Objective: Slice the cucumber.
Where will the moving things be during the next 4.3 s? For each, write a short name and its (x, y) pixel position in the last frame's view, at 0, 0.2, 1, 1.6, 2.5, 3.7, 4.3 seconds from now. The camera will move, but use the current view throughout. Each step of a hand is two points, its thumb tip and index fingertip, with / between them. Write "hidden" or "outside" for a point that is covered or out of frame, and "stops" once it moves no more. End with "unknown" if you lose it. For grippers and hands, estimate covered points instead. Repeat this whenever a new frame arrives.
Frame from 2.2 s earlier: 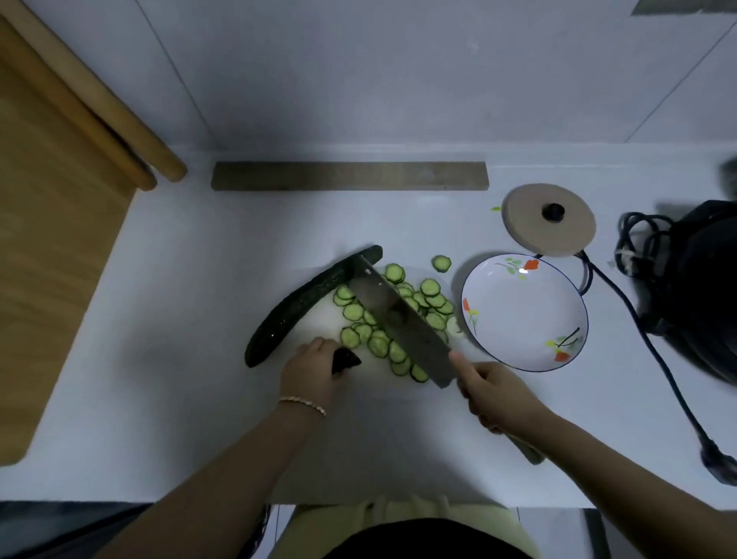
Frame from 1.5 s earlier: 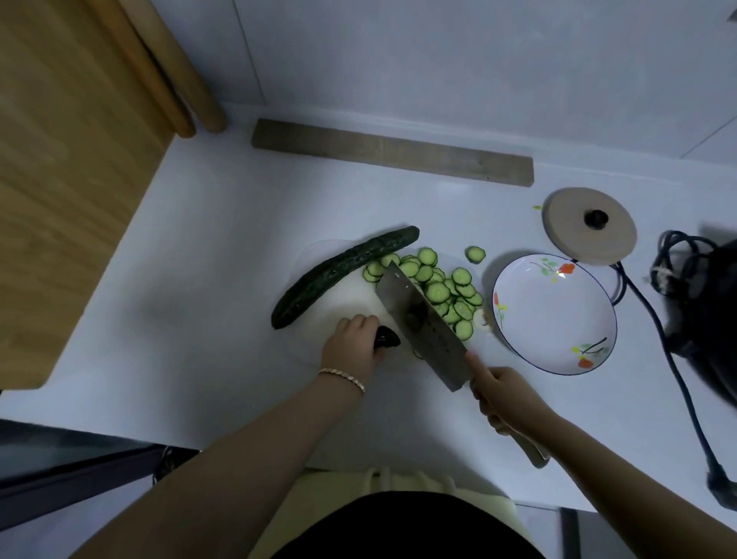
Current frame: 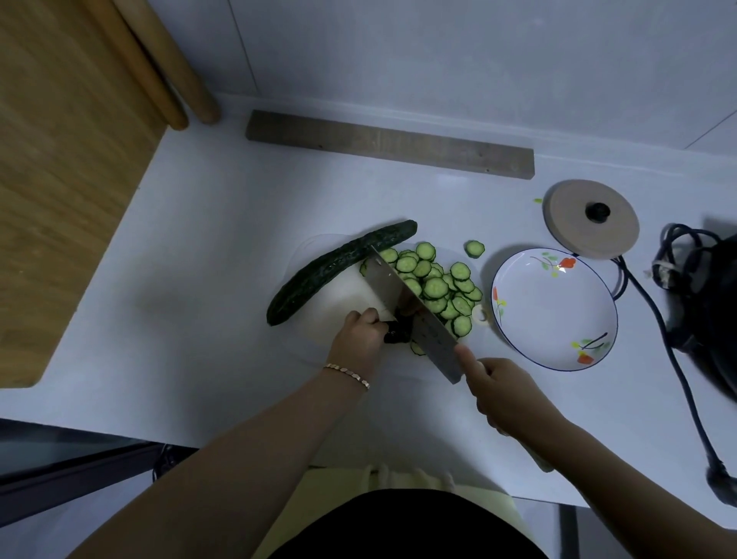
cleaver: (424, 327) (421, 327) (414, 328) (412, 319) (424, 318) (414, 323) (409, 330)
short cucumber end piece: (390, 332) (391, 332) (388, 331) (389, 331) (363, 331) (383, 327) (380, 327)
left hand: (366, 365)/(383, 346) (365, 364)/(384, 343) (375, 340)/(383, 341) (375, 338)/(384, 342) (346, 343)/(355, 336) (367, 343)/(375, 339) (368, 345)/(376, 341)
right hand: (452, 346)/(480, 386) (448, 347)/(477, 388) (436, 350)/(458, 388) (436, 337)/(467, 377) (449, 340)/(468, 383) (440, 339)/(468, 383) (432, 351)/(450, 394)

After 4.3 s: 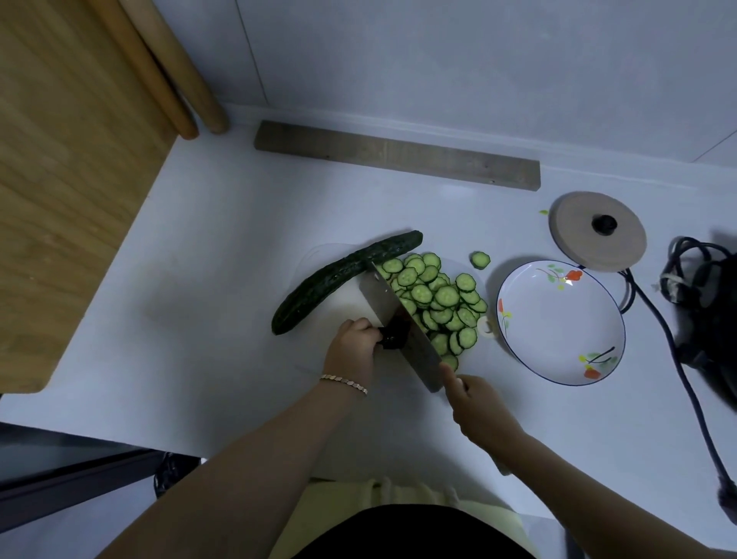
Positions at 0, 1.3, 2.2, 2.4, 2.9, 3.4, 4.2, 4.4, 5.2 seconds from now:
left hand: (372, 355)/(380, 351) (374, 342)/(381, 349) (374, 335)/(364, 334) (375, 336)/(365, 335) (376, 338)/(364, 337) (376, 338)/(366, 333) (378, 336)/(368, 335) (377, 342)/(370, 335) (383, 338)/(372, 329)
right hand: (437, 362)/(455, 407) (444, 355)/(473, 394) (434, 360)/(457, 399) (444, 357)/(469, 399) (438, 351)/(468, 392) (429, 358)/(450, 401) (445, 346)/(472, 389) (452, 348)/(481, 392) (438, 354)/(467, 399)

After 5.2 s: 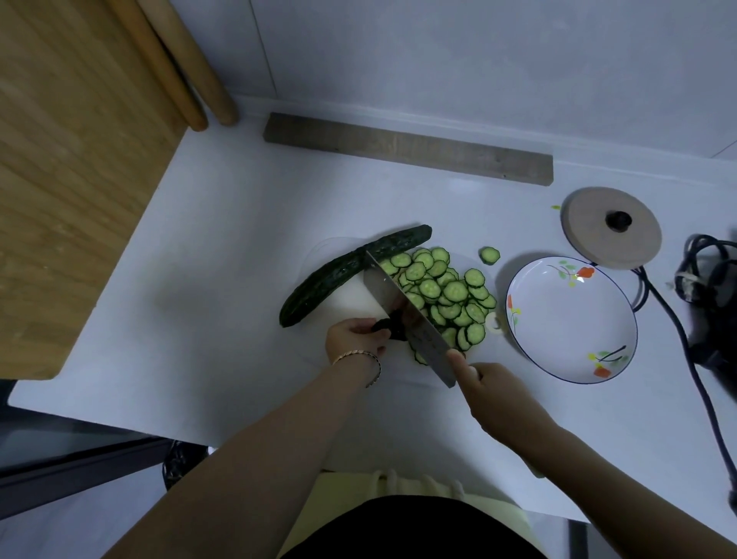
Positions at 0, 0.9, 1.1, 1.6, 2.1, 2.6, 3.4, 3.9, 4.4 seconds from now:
cleaver: (421, 331) (429, 322) (420, 320) (421, 333) (407, 328) (420, 321) (409, 327) (435, 320) (517, 261)
short cucumber end piece: (388, 328) (387, 331) (388, 330) (387, 330) (387, 328) (392, 328) (391, 327) (401, 328) (434, 236)
left hand: (391, 333)/(379, 323) (386, 339)/(378, 324) (387, 337)/(378, 327) (388, 338)/(379, 327) (385, 334)/(375, 323) (391, 335)/(382, 324) (391, 332)/(384, 322) (404, 335)/(396, 323) (440, 241)/(434, 230)
right hand: (446, 349)/(475, 395) (453, 343)/(469, 385) (449, 340)/(472, 384) (448, 354)/(473, 403) (431, 351)/(448, 394) (448, 343)/(474, 386) (432, 345)/(449, 391) (461, 344)/(473, 387) (542, 289)/(544, 336)

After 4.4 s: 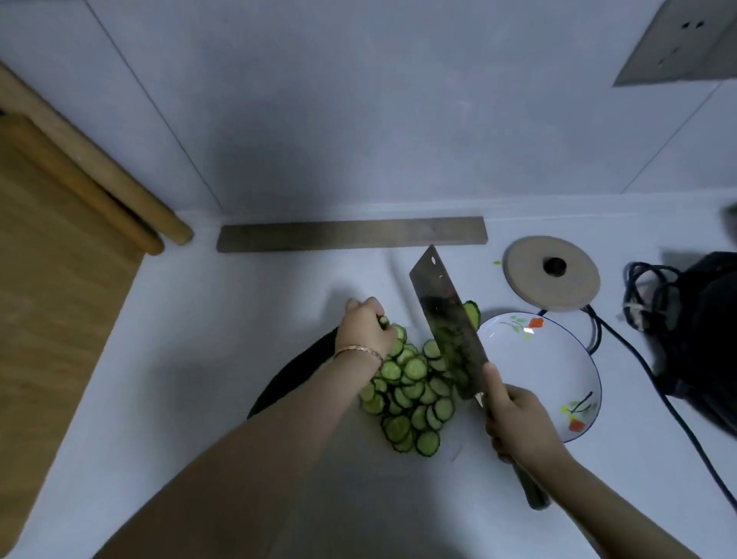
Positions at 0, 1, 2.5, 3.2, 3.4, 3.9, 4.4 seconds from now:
cleaver: (455, 338) (433, 359) (427, 379) (424, 410) (421, 411) (415, 414) (410, 382)
short cucumber end piece: (381, 320) (428, 309) stops
long whole cucumber: (307, 362) (323, 340) hidden hidden hidden hidden (310, 408)
left hand: (388, 324)/(381, 312) (332, 352)/(319, 338) (388, 384)/(381, 317) (432, 384)/(441, 358) (418, 363)/(429, 337) (424, 366)/(429, 327) (327, 380)/(314, 362)
right hand: (483, 362)/(497, 410) (461, 388)/(484, 429) (451, 396)/(488, 429) (454, 416)/(501, 435) (462, 420)/(505, 434) (453, 423)/(497, 435) (440, 403)/(467, 448)

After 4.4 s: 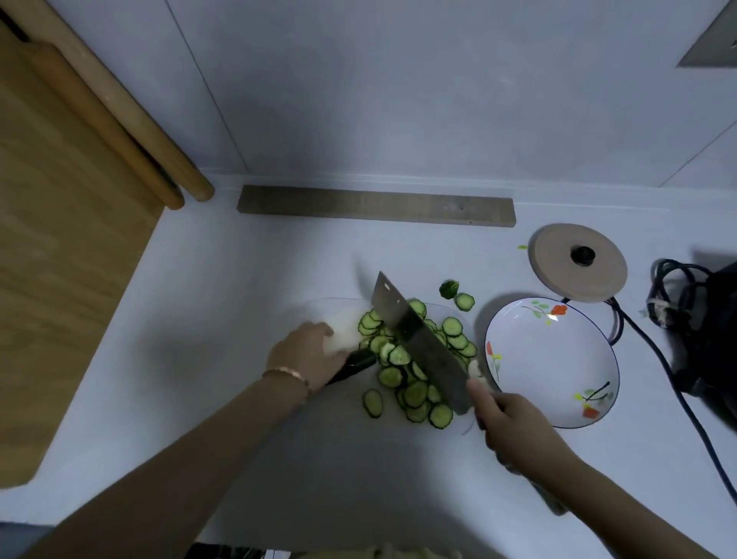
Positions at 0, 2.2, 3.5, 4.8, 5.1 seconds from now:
cleaver: (434, 356) (357, 368) (427, 322) (400, 354) (393, 353)
long whole cucumber: (326, 375) (269, 415) (298, 388) (286, 403) (288, 409)
left hand: (346, 349)/(333, 330) (314, 443)/(332, 401) (317, 302)/(316, 286) (333, 386)/(339, 359) (351, 402)/(352, 376)
right hand: (464, 379)/(487, 425) (378, 390)/(398, 435) (451, 340)/(470, 385) (426, 374)/(433, 418) (420, 372)/(438, 415)

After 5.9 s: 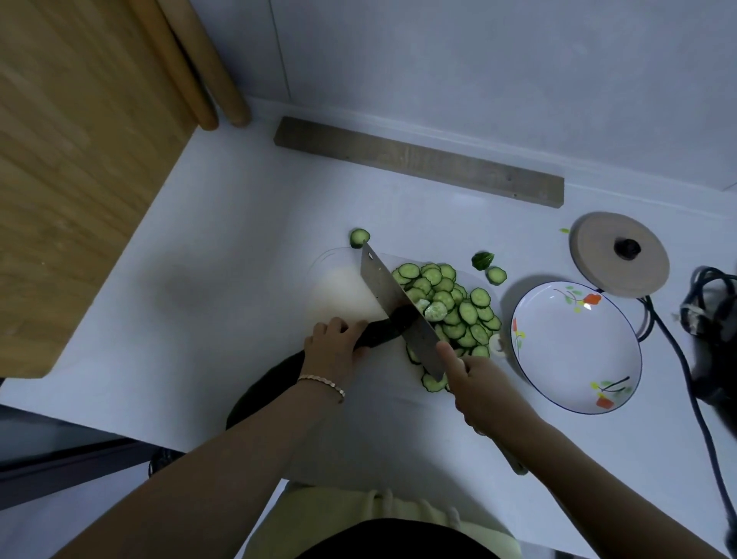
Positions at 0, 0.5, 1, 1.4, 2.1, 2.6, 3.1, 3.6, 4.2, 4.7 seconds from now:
right hand: (435, 342)/(459, 382) (424, 354)/(446, 396) (424, 340)/(438, 380) (424, 344)/(450, 388) (428, 337)/(451, 378) (429, 340)/(449, 381) (430, 346)/(452, 388) (420, 346)/(431, 392) (425, 342)/(438, 386) (419, 353)/(433, 396)

